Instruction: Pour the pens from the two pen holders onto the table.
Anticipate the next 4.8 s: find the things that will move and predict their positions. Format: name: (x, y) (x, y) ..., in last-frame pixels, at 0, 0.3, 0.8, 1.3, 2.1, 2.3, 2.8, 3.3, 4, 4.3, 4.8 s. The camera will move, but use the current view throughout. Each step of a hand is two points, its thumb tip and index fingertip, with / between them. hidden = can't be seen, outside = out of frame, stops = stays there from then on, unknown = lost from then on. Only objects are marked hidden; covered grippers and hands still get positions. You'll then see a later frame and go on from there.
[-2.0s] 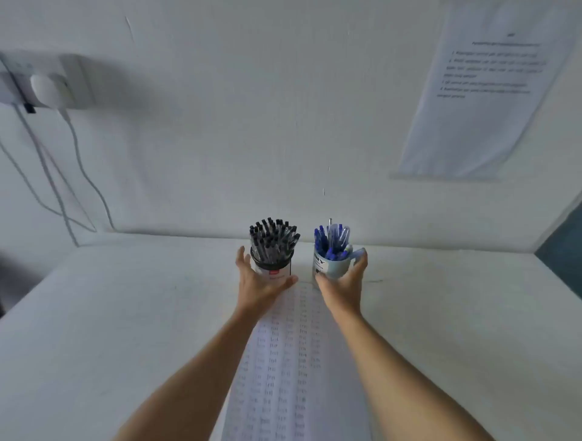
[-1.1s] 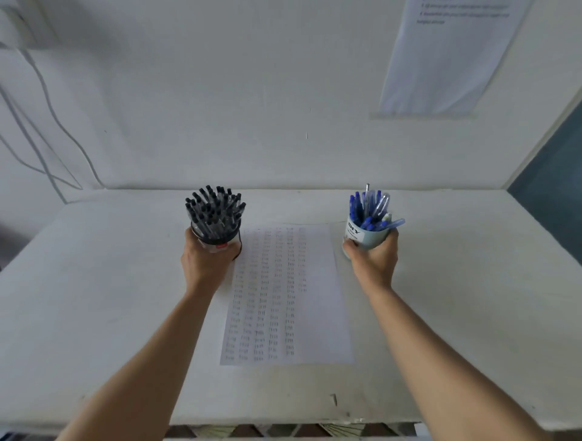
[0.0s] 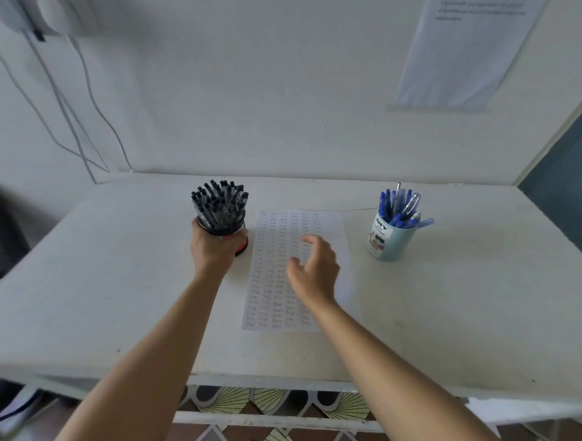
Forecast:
black mesh pen holder: (225, 235) (194, 230) (125, 246) (121, 244) (93, 257) (78, 266) (50, 259) (73, 234) (240, 188) (248, 183) (247, 184)
bunch of black pens: (220, 204) (203, 207) (173, 241) (173, 249) (176, 260) (167, 268) stops
left hand: (246, 230)/(210, 218) (216, 240)/(182, 214) (155, 264)/(150, 225) (116, 279)/(145, 231) (93, 286)/(115, 244) (81, 299)/(103, 253) (74, 296)/(63, 237) (99, 256)/(52, 218) (251, 194)/(219, 173) (257, 190)/(230, 170) (319, 238)/(318, 221)
right hand: (294, 258)/(303, 237) (248, 258)/(251, 236) (245, 257)/(250, 235) (245, 257)/(249, 236) (243, 257)/(247, 236) (243, 257)/(248, 235) (243, 257)/(248, 235) (244, 257)/(249, 231) (297, 240)/(302, 219) (297, 239)/(302, 217) (339, 235)/(333, 237)

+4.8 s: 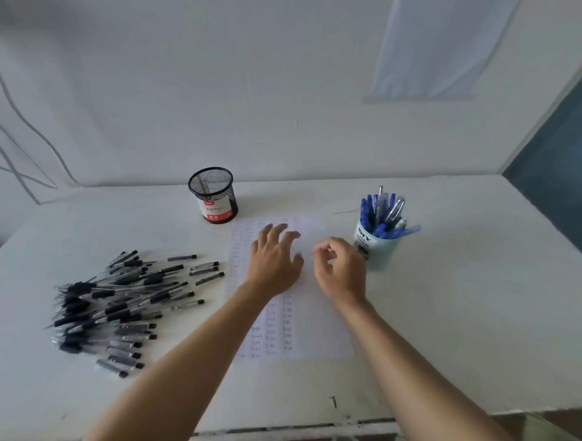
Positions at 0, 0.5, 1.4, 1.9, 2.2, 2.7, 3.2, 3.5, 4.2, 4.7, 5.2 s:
light blue pen holder: (375, 246) (377, 246) (458, 259) (514, 271) (545, 278) (417, 229) (331, 190) (316, 183) (316, 190) stops
bunch of blue pens: (383, 215) (384, 215) (416, 254) (417, 266) (429, 273) stops
left hand: (299, 252)/(297, 231) (321, 261)/(309, 233) (321, 262)/(309, 235) (321, 261)/(308, 236) (321, 262)/(309, 236) (320, 263)/(303, 236) (302, 244)/(288, 222) (301, 245)/(285, 223) (304, 253)/(289, 231) (291, 253)/(286, 237) (210, 269)/(210, 269)
right hand: (320, 250)/(314, 252) (353, 255)/(393, 234) (466, 278)/(448, 234) (517, 300)/(506, 246) (527, 311)/(555, 256) (396, 253)/(444, 224) (310, 202)/(344, 189) (305, 197)/(331, 182) (354, 241)/(355, 232) (349, 256)/(349, 248) (302, 280)/(300, 254)

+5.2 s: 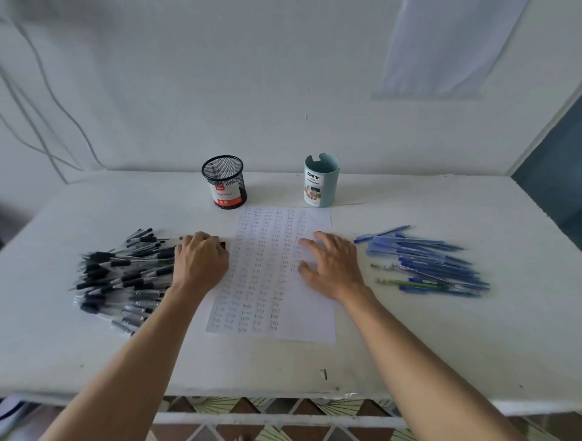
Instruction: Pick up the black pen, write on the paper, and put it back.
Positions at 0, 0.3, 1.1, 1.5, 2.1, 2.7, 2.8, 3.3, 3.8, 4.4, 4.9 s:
black pen: (215, 244) (217, 233) (252, 238) (261, 242) (250, 251) (255, 249) (253, 249) (256, 249) (258, 250) (260, 251) (261, 242)
left hand: (216, 249)/(217, 249) (225, 236)/(221, 227) (238, 199)/(256, 210) (252, 221)/(280, 230) (265, 259)/(256, 261) (262, 261)/(260, 258) (263, 260)/(260, 257) (265, 259)/(263, 258) (266, 259)/(263, 257) (268, 261)/(263, 259) (257, 221)/(268, 223)
right hand: (301, 263)/(302, 240) (302, 266)/(299, 242) (317, 262)/(314, 235) (305, 264)/(309, 236) (305, 264)/(310, 235) (305, 264)/(309, 235) (304, 264)/(309, 235) (304, 264)/(309, 235) (304, 264)/(309, 235) (304, 263)/(309, 235) (313, 258)/(321, 232)

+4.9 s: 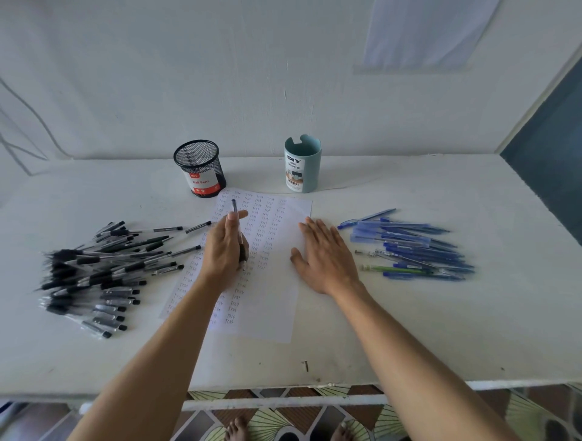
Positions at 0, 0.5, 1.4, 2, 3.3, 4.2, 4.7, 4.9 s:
black pen: (239, 232) (247, 234) (292, 240) (328, 187) (331, 176) stops
black pen: (192, 229) (192, 229) (192, 229) (192, 229) (192, 229) (221, 198) (227, 232) (223, 231)
left hand: (233, 210)/(246, 212) (241, 216)/(257, 230) (260, 212)/(258, 200) (265, 216)/(258, 197) (242, 216)/(251, 203) (234, 197)/(239, 203) (213, 197)/(225, 222) (226, 192)/(238, 192)
right hand: (295, 247)/(304, 219) (296, 247)/(304, 219) (296, 232)/(305, 220) (328, 196)/(329, 196) (289, 237)/(288, 221) (279, 246)/(286, 220) stops

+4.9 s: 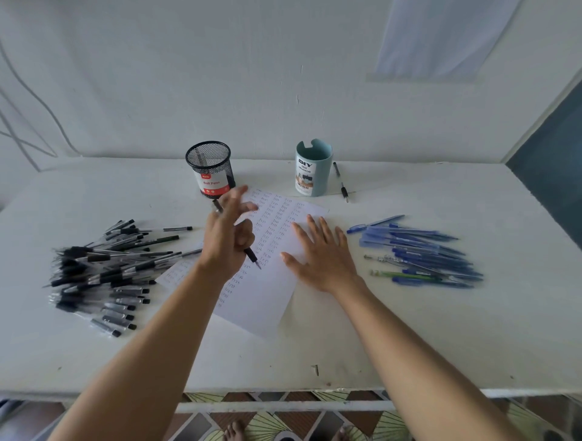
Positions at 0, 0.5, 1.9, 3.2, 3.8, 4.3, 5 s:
black pen: (236, 233) (236, 237) (241, 239) (233, 230) (253, 230) (268, 245) (305, 237)
left hand: (240, 194)/(251, 194) (268, 230)/(264, 234) (251, 254)/(245, 250) (255, 245)/(255, 241) (252, 211)/(267, 228) (279, 232)/(275, 239) (278, 219)/(271, 201)
right hand: (286, 251)/(297, 220) (287, 254)/(298, 220) (287, 254)/(298, 220) (295, 252)/(310, 221) (297, 252)/(312, 222) (299, 252)/(317, 222) (298, 238)/(311, 233)

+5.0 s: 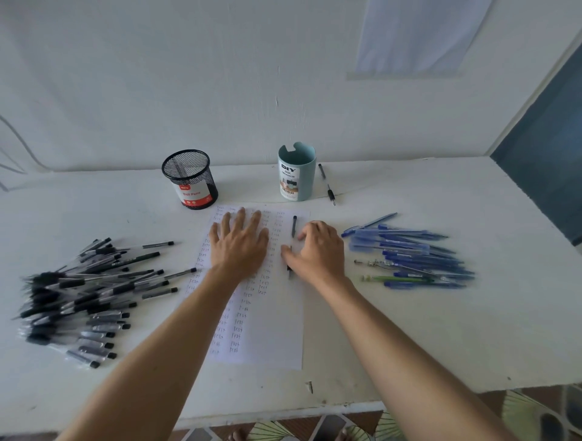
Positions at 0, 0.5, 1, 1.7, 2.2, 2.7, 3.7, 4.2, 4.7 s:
sheet of paper with writing: (246, 283) (246, 283) (246, 283) (246, 283) (246, 283) (239, 287) (234, 277) stops
black pen: (292, 246) (338, 177) (330, 177) (331, 187) stops
black pen: (173, 276) (173, 276) (173, 276) (173, 276) (176, 271) (193, 221) (214, 261) stops
left hand: (264, 227)/(256, 209) (264, 228)/(256, 209) (264, 228)/(256, 209) (211, 225)/(221, 208) (176, 278)/(173, 262) (199, 212)/(213, 229) (248, 256)/(239, 257) (232, 271)/(217, 271) (228, 270)/(219, 269)
right hand: (285, 246)/(299, 240) (343, 192)/(342, 190) (341, 194)/(339, 199) (270, 266)/(272, 241) (270, 270)/(274, 241) (270, 267)/(271, 237) (270, 277)/(282, 236) stops

